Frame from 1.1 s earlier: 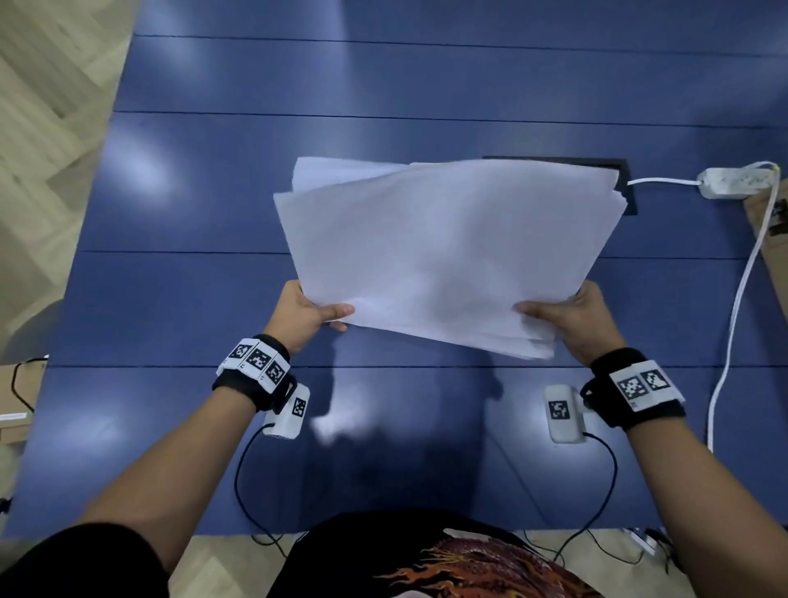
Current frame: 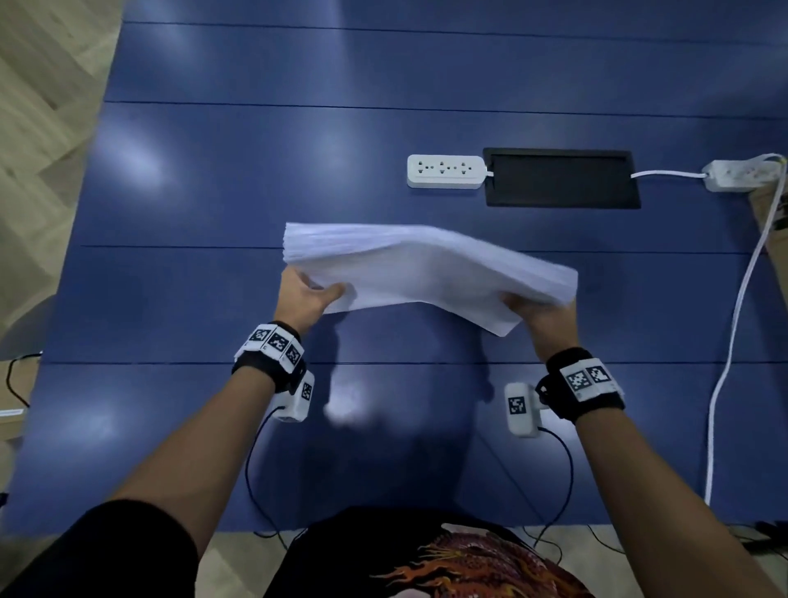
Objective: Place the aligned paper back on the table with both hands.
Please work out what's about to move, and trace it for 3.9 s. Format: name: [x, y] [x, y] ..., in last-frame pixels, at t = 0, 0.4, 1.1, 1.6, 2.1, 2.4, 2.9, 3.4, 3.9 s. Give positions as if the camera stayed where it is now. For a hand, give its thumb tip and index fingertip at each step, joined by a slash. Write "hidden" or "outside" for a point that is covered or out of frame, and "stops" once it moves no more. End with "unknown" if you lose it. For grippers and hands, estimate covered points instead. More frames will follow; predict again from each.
stack of white paper: [427, 271] [431, 230] [437, 225] [442, 228] [438, 208] [426, 227] [423, 241] [356, 222] [350, 241]
left hand: [346, 288]/[335, 280] [347, 226]/[352, 195] [350, 212]/[365, 168] [367, 222]/[352, 168] [351, 222]/[341, 196] [352, 256]/[350, 240] [348, 271]/[339, 251] [318, 258]/[303, 226] [308, 259]/[297, 240]
right hand: [505, 300]/[517, 274] [527, 292]/[541, 265] [492, 222]/[506, 197] [512, 238]/[514, 199] [515, 219]/[515, 196] [482, 251]/[477, 240] [461, 274]/[458, 267] [414, 261]/[414, 228] [404, 253]/[405, 242]

